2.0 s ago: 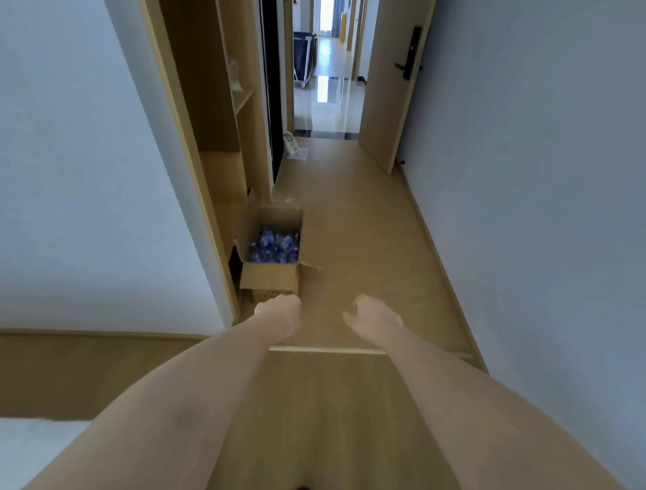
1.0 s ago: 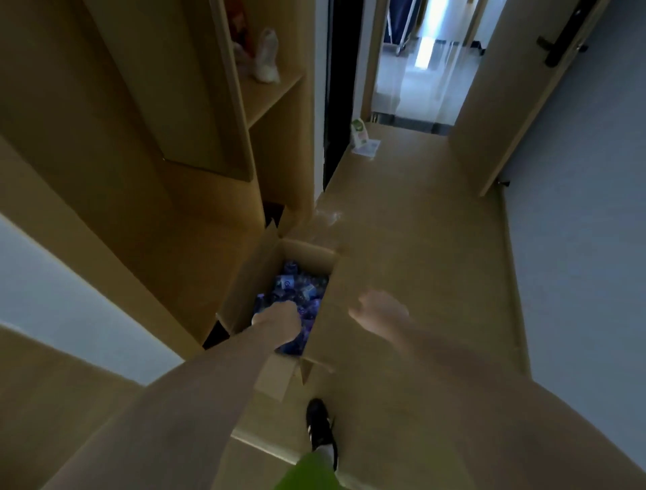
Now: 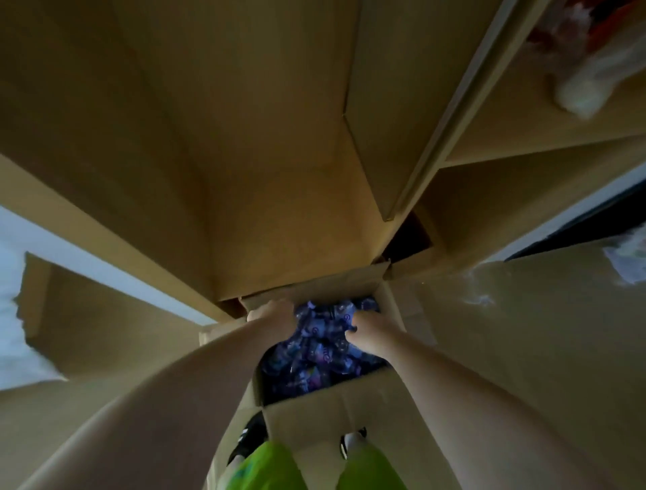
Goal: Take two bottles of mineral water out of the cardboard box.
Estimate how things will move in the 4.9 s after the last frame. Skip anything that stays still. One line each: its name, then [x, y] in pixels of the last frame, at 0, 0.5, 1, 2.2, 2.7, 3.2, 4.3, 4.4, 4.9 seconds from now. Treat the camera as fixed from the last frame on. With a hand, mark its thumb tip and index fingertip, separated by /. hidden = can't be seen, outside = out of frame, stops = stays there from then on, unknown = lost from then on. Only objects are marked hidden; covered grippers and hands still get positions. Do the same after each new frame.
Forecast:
clear water bottle with purple cap: [308, 379] [308, 379] [308, 379] [305, 357] [291, 352] [275, 348] [290, 360] stops
clear water bottle with purple cap: hidden [282, 349] [282, 349] [282, 349] [282, 349] [292, 347] [331, 329] stops
left hand: [291, 311]/[288, 311] [284, 374]/[286, 379] [290, 370]/[293, 374] [299, 343]/[312, 353] [303, 352]/[286, 351] [287, 348]/[269, 344] [301, 357]/[283, 354] [302, 358]/[283, 355] [305, 360]/[287, 356]
right hand: [348, 329]/[360, 329] [330, 359]/[335, 356] [305, 369]/[310, 366] [308, 347]/[306, 370] [293, 377]/[289, 374] [281, 356]/[284, 358] [322, 334]/[343, 331] [326, 333]/[345, 329] [316, 339]/[343, 321]

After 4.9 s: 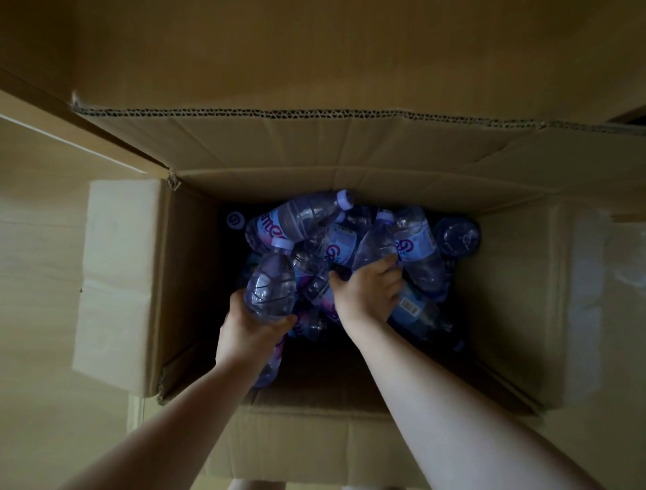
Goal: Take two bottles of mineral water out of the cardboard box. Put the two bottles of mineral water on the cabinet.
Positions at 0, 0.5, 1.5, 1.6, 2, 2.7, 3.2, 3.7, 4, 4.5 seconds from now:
clear water bottle with purple cap: [266, 311] [266, 312] [256, 317] [240, 329] outside hidden hidden hidden hidden hidden
clear water bottle with purple cap: [371, 263] [382, 266] [379, 300] [368, 312] hidden hidden hidden hidden hidden hidden
left hand: [293, 314]/[258, 291] [293, 314]/[256, 292] [288, 326]/[245, 304] [276, 333]/[228, 311] outside unknown
right hand: [331, 271]/[397, 254] [361, 277]/[405, 253] [346, 296]/[374, 287] [331, 306]/[371, 283] unknown

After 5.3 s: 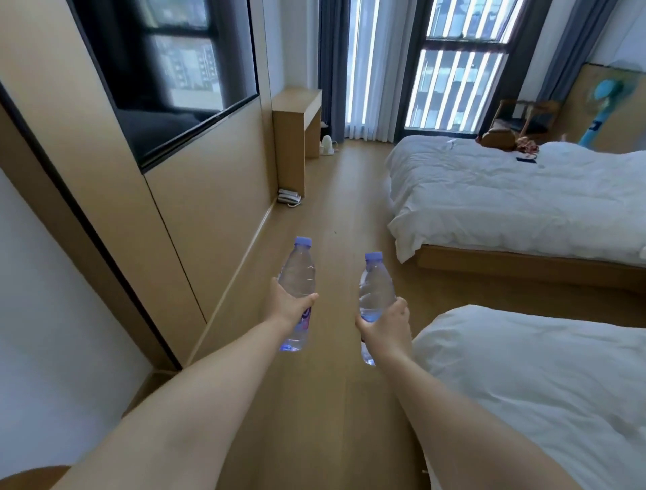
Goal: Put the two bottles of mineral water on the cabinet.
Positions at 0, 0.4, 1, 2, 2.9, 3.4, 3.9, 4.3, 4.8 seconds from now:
clear water bottle with purple cap: [296, 295] [303, 217] [338, 158] [333, 110] [322, 97] [303, 88] [291, 94] [285, 98] [277, 98]
clear water bottle with purple cap: [376, 309] [356, 212] [368, 158] [359, 112] [342, 94] [318, 86] [297, 91] [289, 94] [280, 95]
left hand: [318, 295]/[292, 285] [318, 214]/[299, 215] [347, 159]/[332, 156] [339, 110]/[328, 112] [326, 95]/[317, 99] [306, 86]/[299, 90] [293, 92]/[287, 96] [288, 97]/[282, 99] [282, 98]/[275, 97]
right hand: [356, 311]/[389, 302] [346, 216]/[366, 211] [359, 160]/[374, 159] [355, 114]/[365, 113] [339, 94]/[344, 95] [316, 88]/[320, 86] [298, 92]/[295, 90] [291, 96]/[288, 95] [283, 97]/[281, 97]

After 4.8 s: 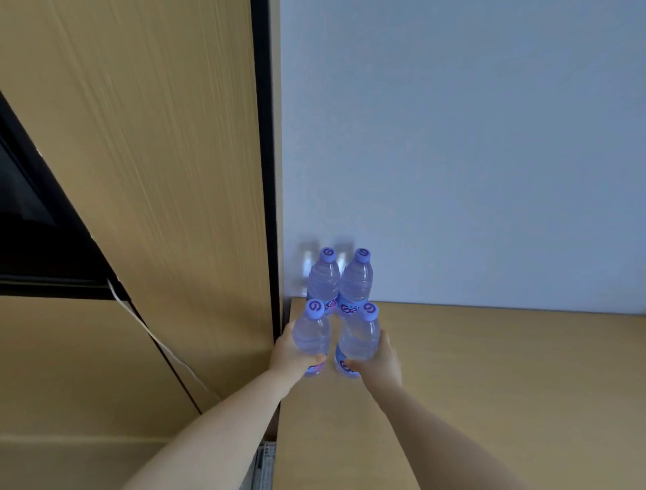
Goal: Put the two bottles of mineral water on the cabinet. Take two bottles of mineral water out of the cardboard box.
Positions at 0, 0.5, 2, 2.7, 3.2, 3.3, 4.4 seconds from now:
clear water bottle with purple cap: [311, 338] [321, 315] [326, 312] [326, 312] hidden hidden hidden
clear water bottle with purple cap: [357, 340] [358, 318] [362, 313] [362, 313] hidden hidden hidden
left hand: [327, 355]/[320, 328] [337, 328]/[329, 310] [304, 361]/[306, 355] outside outside unknown
right hand: [351, 357]/[361, 345] [356, 330]/[361, 317] [346, 365]/[350, 366] outside outside outside unknown

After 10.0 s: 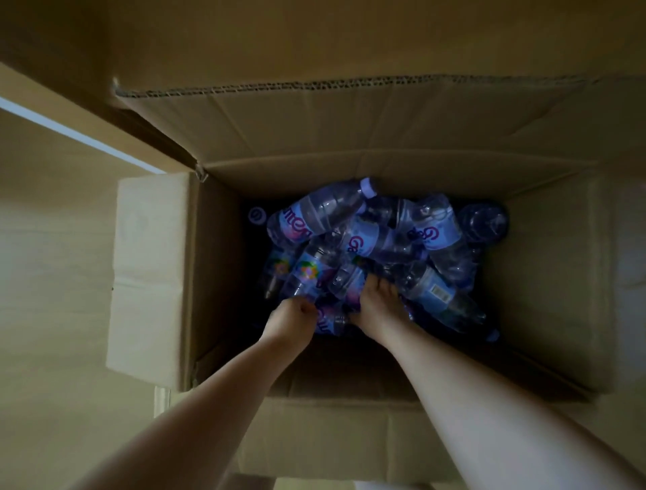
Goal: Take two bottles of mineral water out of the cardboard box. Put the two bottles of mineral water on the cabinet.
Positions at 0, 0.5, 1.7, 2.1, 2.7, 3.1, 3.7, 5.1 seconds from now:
clear water bottle with purple cap: [361, 291] [359, 320] [356, 290] [332, 281] [320, 295] [317, 303] [310, 298] hidden
clear water bottle with purple cap: [444, 299] [444, 299] [444, 299] [440, 292] [427, 288] [427, 288] [438, 287] hidden
left hand: [308, 311]/[320, 319] [305, 291]/[312, 305] [384, 314]/[375, 283] [356, 296]/[326, 273] [344, 310]/[328, 288] [342, 313]/[321, 287] [332, 307]/[318, 290] unknown
right hand: [345, 315]/[368, 276] [358, 333]/[338, 288] [362, 268]/[354, 271] [454, 264]/[418, 275] [430, 287]/[416, 289] [433, 278]/[414, 283] [443, 259]/[424, 262] unknown

